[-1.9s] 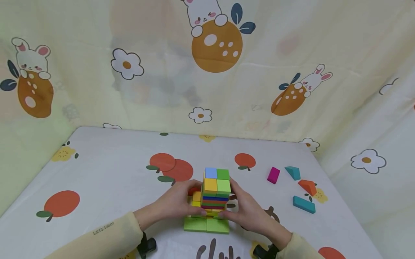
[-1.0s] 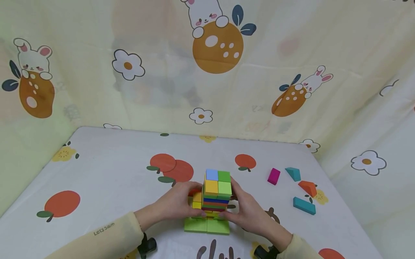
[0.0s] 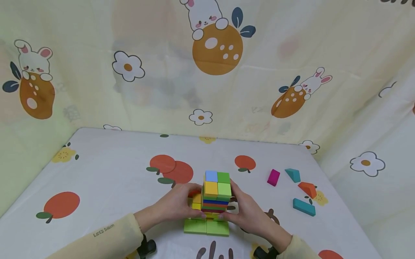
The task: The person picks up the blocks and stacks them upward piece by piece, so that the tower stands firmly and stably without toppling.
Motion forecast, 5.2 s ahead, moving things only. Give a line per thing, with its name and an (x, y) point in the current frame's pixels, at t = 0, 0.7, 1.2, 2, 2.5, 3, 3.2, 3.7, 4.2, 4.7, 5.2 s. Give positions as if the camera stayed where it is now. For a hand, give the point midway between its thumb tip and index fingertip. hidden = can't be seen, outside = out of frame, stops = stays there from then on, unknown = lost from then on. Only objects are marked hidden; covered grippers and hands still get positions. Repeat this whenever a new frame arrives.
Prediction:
magenta rectangular block: (274, 178) (274, 178) (272, 181) (260, 193) (241, 169) (220, 173) stops
right hand: (225, 193) (236, 195) (271, 178) (270, 195) (255, 173) (235, 176) (234, 176) (233, 177) (233, 176) (268, 178) (306, 207)

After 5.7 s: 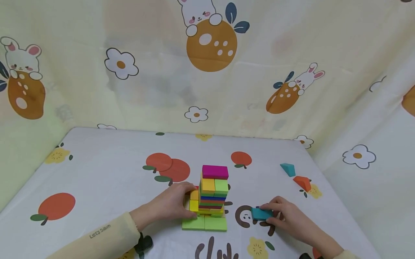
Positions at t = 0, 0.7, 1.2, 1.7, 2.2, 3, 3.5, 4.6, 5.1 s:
teal rectangular block: (263, 214) (263, 213) (240, 186) (218, 183) stops
right hand: (268, 212) (274, 212) (255, 188) (234, 185) (234, 184) (228, 175) (226, 176) (285, 163) (305, 178)

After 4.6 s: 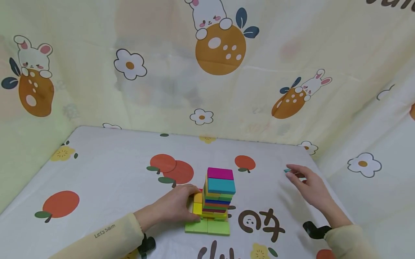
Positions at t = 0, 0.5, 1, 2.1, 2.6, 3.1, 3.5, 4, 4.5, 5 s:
orange triangular block: hidden (306, 186) (302, 188) (272, 191) (242, 161) (220, 168) stops
left hand: (209, 205) (209, 205) (209, 204) (223, 178) stops
right hand: (290, 168) (310, 184) (307, 188) (278, 190) (251, 162) (230, 169) stops

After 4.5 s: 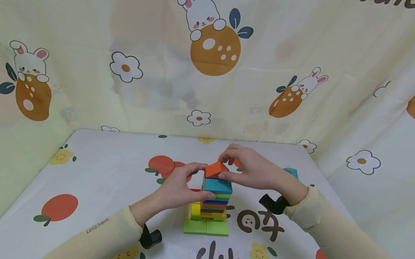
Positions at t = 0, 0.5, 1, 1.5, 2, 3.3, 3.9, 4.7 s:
teal triangular block: (292, 173) (292, 173) (292, 173) (292, 173) (282, 175) (219, 183) stops
right hand: (226, 170) (226, 170) (228, 167) (285, 154) (290, 174) (232, 184) (229, 182) (235, 177)

